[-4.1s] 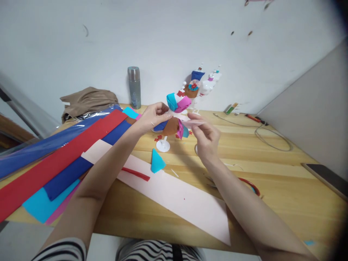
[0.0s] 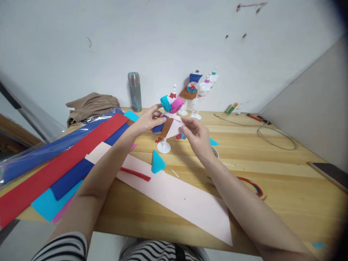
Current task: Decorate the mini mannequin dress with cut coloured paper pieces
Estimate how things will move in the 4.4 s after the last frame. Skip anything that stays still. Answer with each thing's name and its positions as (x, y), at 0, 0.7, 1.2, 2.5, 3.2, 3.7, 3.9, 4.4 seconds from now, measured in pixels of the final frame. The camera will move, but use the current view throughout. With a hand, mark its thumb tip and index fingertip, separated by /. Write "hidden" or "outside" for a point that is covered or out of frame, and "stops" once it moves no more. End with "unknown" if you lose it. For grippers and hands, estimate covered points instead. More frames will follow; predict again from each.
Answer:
folded turquoise paper triangle: (158, 163) (158, 163) (158, 163) hidden (182, 151) (186, 131) (192, 135) (185, 134)
left hand: (168, 121)/(170, 108) (180, 140)/(171, 141) (183, 138)/(171, 141) unknown
right hand: (181, 128)/(181, 122) (173, 148)/(171, 144) (175, 150)/(169, 157) (186, 144)/(184, 153) (215, 129)/(218, 132) (225, 120)/(226, 124) (224, 121)/(226, 124) (224, 125)/(225, 129)

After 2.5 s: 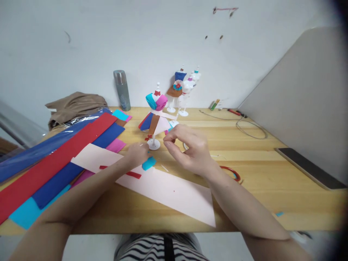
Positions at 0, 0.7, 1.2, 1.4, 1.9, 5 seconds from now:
folded turquoise paper triangle: hidden (170, 147) (175, 127) (181, 130) (173, 131) (174, 168)
right hand: (169, 141)/(167, 149) (193, 125)/(196, 128) (202, 117)/(204, 120) (201, 118)/(204, 120) (201, 121)/(202, 125) (161, 149)/(162, 156)

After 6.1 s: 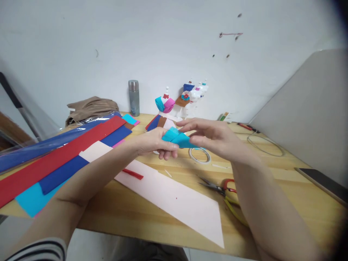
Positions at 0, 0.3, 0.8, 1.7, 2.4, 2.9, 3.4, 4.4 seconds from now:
folded turquoise paper triangle: (178, 138) (178, 141) (177, 150) (188, 157) (187, 148) (184, 155) (182, 157) (181, 172)
left hand: (184, 150)/(176, 155) (181, 131)/(176, 146) (183, 143)/(176, 155) (189, 148)/(195, 158) (186, 147)/(187, 154) (157, 139)/(157, 138) (159, 136)/(158, 136) (156, 136)/(156, 137)
right hand: (187, 138)/(181, 135) (183, 140)/(189, 144) (188, 144)/(184, 143) (192, 155)/(201, 159) (187, 156)/(192, 157) (187, 160)/(195, 161) (185, 161)/(191, 162) (184, 155)/(193, 158)

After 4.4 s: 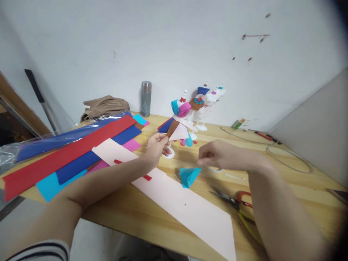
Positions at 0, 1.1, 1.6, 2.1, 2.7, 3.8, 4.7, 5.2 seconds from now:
mini mannequin in pink and turquoise paper dress: (178, 121) (177, 122) (178, 122) (179, 123) (179, 124) (207, 128) (180, 122) (183, 127)
thin pale pink paper strip: (184, 122) (184, 122) (184, 122) (184, 122) (184, 122) (195, 130) hidden hidden
left hand: (167, 138)/(167, 139) (162, 134)/(162, 141) (161, 117)/(161, 122) (176, 113)/(174, 110) (177, 124)/(177, 112) (177, 126)/(179, 121) (186, 114)/(182, 112) (189, 120)/(192, 108)
right hand: (196, 161)/(207, 164) (175, 108)/(186, 112) (174, 102)/(187, 110) (194, 95)/(193, 107) (183, 138)/(191, 146) (189, 136)/(191, 143) (192, 129)/(190, 130) (182, 123)/(183, 113)

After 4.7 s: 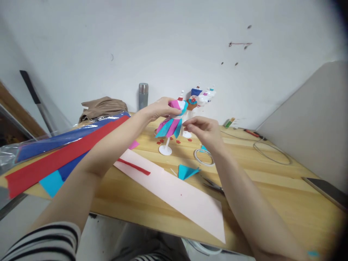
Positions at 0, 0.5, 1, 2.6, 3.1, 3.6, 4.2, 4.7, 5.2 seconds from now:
mini mannequin in pink and turquoise paper dress: (175, 120) (178, 124) (177, 125) (177, 124) (176, 124) stops
left hand: (181, 113)/(177, 111) (184, 118)/(186, 107) (167, 139)/(164, 140) (166, 136)/(163, 134) (160, 132)/(159, 133) (167, 131)/(167, 133) (164, 132)/(167, 123) (165, 129)/(169, 129) (168, 128)/(165, 135)
right hand: (186, 126)/(185, 127) (177, 121)/(178, 112) (178, 122)/(180, 118) (177, 122)/(180, 120) stops

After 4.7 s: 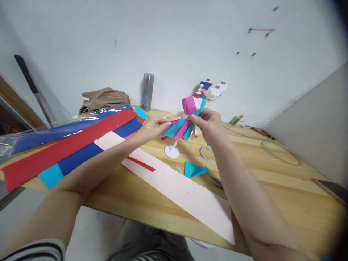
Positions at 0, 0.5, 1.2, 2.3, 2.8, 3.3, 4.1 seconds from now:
mini mannequin in pink and turquoise paper dress: (186, 120) (185, 121) (187, 122) (178, 144) (179, 144) (178, 143) (176, 140)
thin pale pink paper strip: (171, 117) (170, 117) (171, 117) (178, 141) (179, 139) (179, 140) (188, 148)
left hand: (173, 124)/(177, 123) (177, 123)/(172, 130) (164, 118)/(165, 118) (174, 148)/(181, 132) (180, 143)/(179, 134) (178, 144)/(181, 132) (176, 141)/(175, 130)
right hand: (187, 116)/(188, 114) (188, 117)/(188, 114) (191, 118)/(190, 116) (185, 134)/(174, 130) (183, 131)/(181, 139) (180, 131)/(177, 137) (175, 129)/(177, 137)

